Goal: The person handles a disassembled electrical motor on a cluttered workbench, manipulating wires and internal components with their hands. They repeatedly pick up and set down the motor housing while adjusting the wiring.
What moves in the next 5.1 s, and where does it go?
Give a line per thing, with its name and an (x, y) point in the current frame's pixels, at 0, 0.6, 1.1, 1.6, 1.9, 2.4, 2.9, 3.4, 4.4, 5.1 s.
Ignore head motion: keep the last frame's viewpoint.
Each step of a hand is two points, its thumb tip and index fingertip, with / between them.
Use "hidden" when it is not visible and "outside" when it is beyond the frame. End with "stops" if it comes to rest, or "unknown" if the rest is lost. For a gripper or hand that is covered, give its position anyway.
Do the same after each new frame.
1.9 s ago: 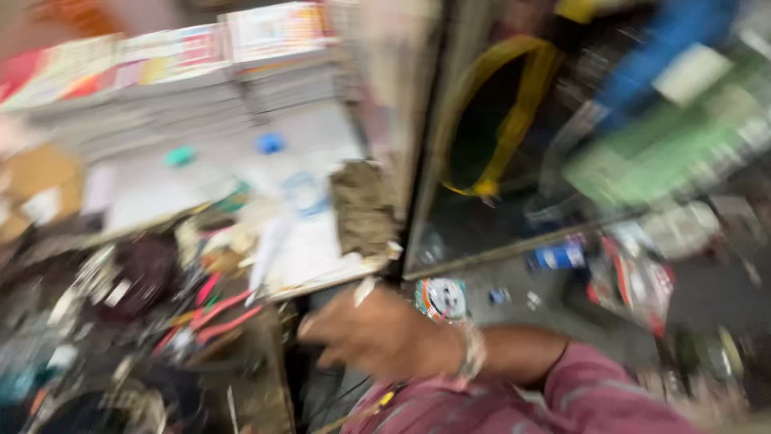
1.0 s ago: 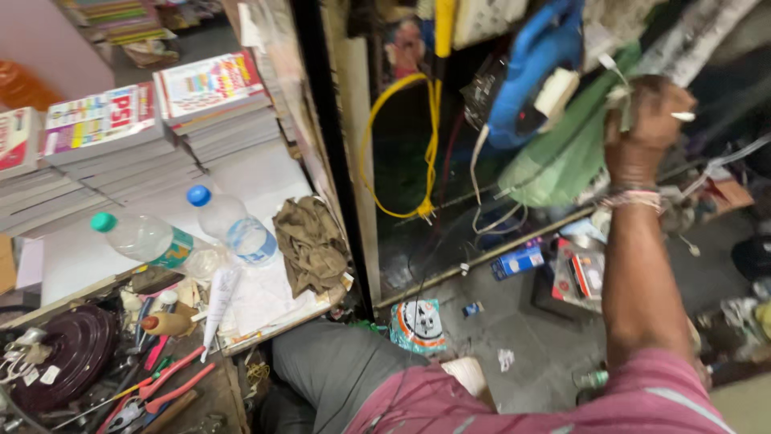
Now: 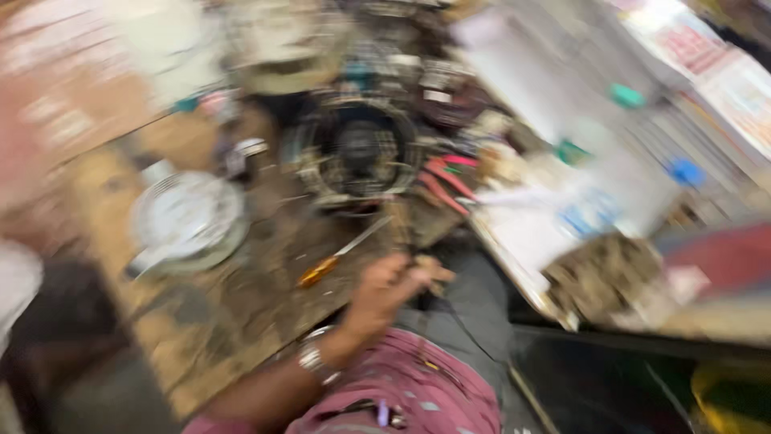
test probe with yellow-taped lead: (404, 235) (418, 231) (426, 242) (341, 221) (311, 227) (271, 202) (252, 190) (281, 216) (300, 223) (298, 223)
test probe with thin black lead: hidden (431, 254) (440, 235) (505, 175) (555, 85) (460, 161) (453, 197) (495, 131) (434, 141) (433, 139)
left hand: (424, 271)/(438, 273) (413, 267)/(419, 245) (419, 285)/(432, 262) (358, 251)/(340, 237) (316, 248)/(305, 233) (279, 212)/(267, 198) (257, 180)/(247, 163) (283, 226)/(271, 215) (311, 219)/(302, 206) (313, 219)/(302, 206)
right hand: (692, 356)/(749, 363) (436, 285)/(438, 278) (445, 285)/(444, 275) (485, 304)/(490, 215) (540, 186)/(540, 158) (451, 144)/(452, 129) (447, 188)/(445, 176) (476, 127)/(475, 118) (412, 134)/(409, 124) (412, 135)/(409, 124)

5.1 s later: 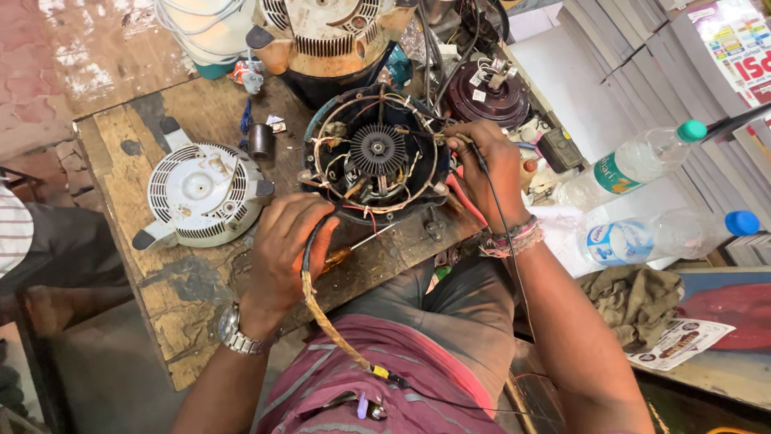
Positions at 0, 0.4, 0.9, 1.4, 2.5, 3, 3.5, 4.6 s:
test probe with yellow-taped lead: (320, 223) (322, 223) (323, 225) (324, 224) (324, 224) (323, 224) (323, 225) (486, 269)
test probe with thin black lead: (475, 149) (489, 151) (494, 167) (489, 167) (480, 179) (470, 161) (481, 170) (526, 252)
left hand: (336, 219)/(328, 206) (337, 219)/(329, 204) (338, 219)/(332, 205) (339, 219)/(334, 204) (338, 220)/(333, 204) (336, 219)/(333, 204) (340, 219)/(335, 203) (483, 317)/(499, 283)
right hand: (452, 141)/(451, 130) (467, 136)/(466, 129) (471, 151)/(469, 143) (464, 155)/(464, 145) (451, 164)/(454, 156) (443, 146)/(447, 137) (455, 154)/(458, 145) (525, 317)/(528, 281)

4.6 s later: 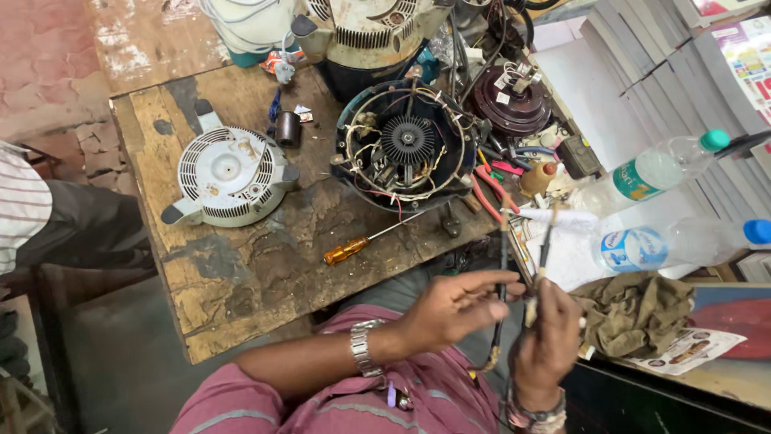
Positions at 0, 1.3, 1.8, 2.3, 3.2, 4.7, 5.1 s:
test probe with yellow-taped lead: (504, 265) (406, 259) (401, 255) (495, 296) hidden (611, 329) (611, 329)
test probe with thin black lead: (545, 251) hidden hidden (499, 298) hidden (628, 301) (628, 301)
left hand: (501, 308)/(518, 277) (469, 268)/(475, 260) (464, 262)/(469, 251) (540, 341)/(549, 330) (270, 148)/(267, 127) (344, 167)/(328, 143) (407, 192)/(390, 189)
right hand: (539, 314)/(546, 278) outside outside outside (581, 342)/(637, 343) (464, 309)/(475, 293) (463, 307)/(472, 291)

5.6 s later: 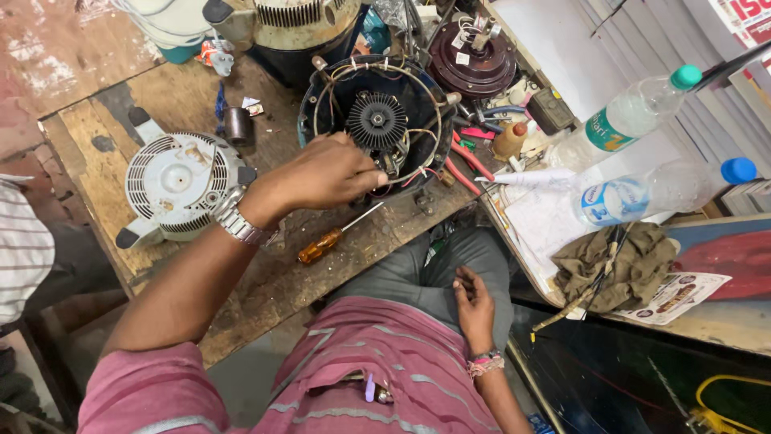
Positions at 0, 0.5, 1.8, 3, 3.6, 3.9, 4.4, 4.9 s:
left hand: (383, 183)/(357, 188) (372, 185)/(372, 174) (329, 187)/(338, 164) (354, 192)/(341, 145) (349, 196)/(343, 150) (341, 194)/(329, 145) (350, 195)/(322, 120) (309, 209)/(274, 172)
right hand: (456, 280)/(462, 264) (455, 280)/(460, 265) (454, 280)/(457, 268) (453, 280)/(455, 270) (454, 280)/(455, 271) (453, 278)/(454, 270) (498, 272)/(526, 239) (442, 279)/(444, 268)

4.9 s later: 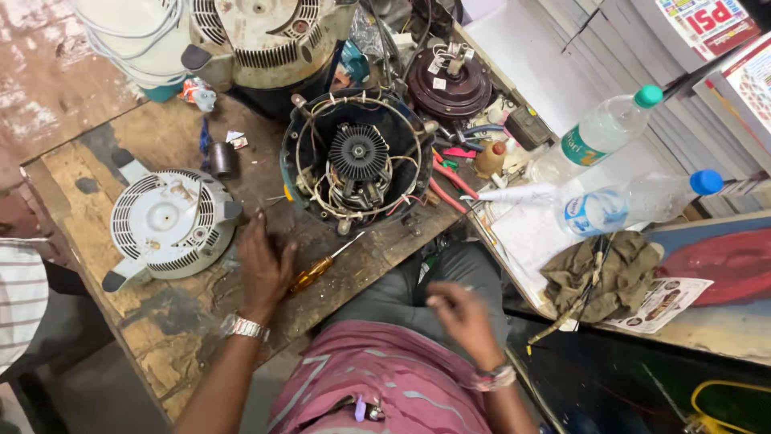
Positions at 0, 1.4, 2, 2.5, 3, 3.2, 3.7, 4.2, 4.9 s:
left hand: (296, 240)/(259, 206) (298, 246)/(263, 211) (303, 243)/(267, 206) (301, 240)/(264, 203) (295, 240)/(265, 203) (288, 235)/(256, 200) (203, 213)/(263, 199) (263, 167)/(261, 147) (281, 132)/(295, 126)
right hand: (433, 300)/(434, 289) (375, 315)/(378, 311) (402, 323)/(417, 323) (396, 336)/(417, 335) (370, 296)/(381, 305) (370, 294)/(376, 299) (257, 324)/(224, 298) (403, 234)/(410, 218) (382, 232)/(397, 198)

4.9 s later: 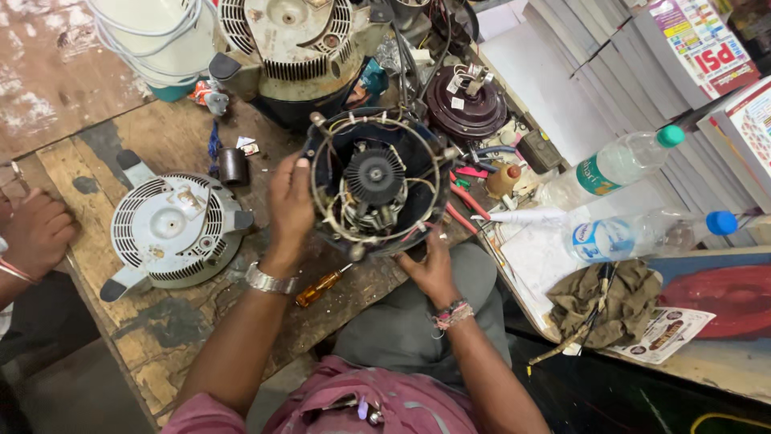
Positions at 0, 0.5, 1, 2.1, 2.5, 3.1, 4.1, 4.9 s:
open dark blue motor housing with wiring: (377, 182) (323, 186) (337, 188) (374, 201) (391, 194) (393, 176) (371, 171) (374, 175)
left hand: (304, 150)/(317, 143) (267, 141)/(280, 137) (298, 126)/(316, 125) (312, 138)/(339, 140) (316, 131)/(331, 138) (298, 121)/(334, 122) (274, 91)/(306, 117) (277, 104)/(294, 114)
right hand: (395, 251)/(411, 218) (384, 263)/(396, 218) (385, 251)/(413, 209) (400, 255)/(411, 234) (406, 252)/(407, 242) (402, 235)/(412, 234) (388, 254)/(405, 222) (367, 291)/(348, 276)

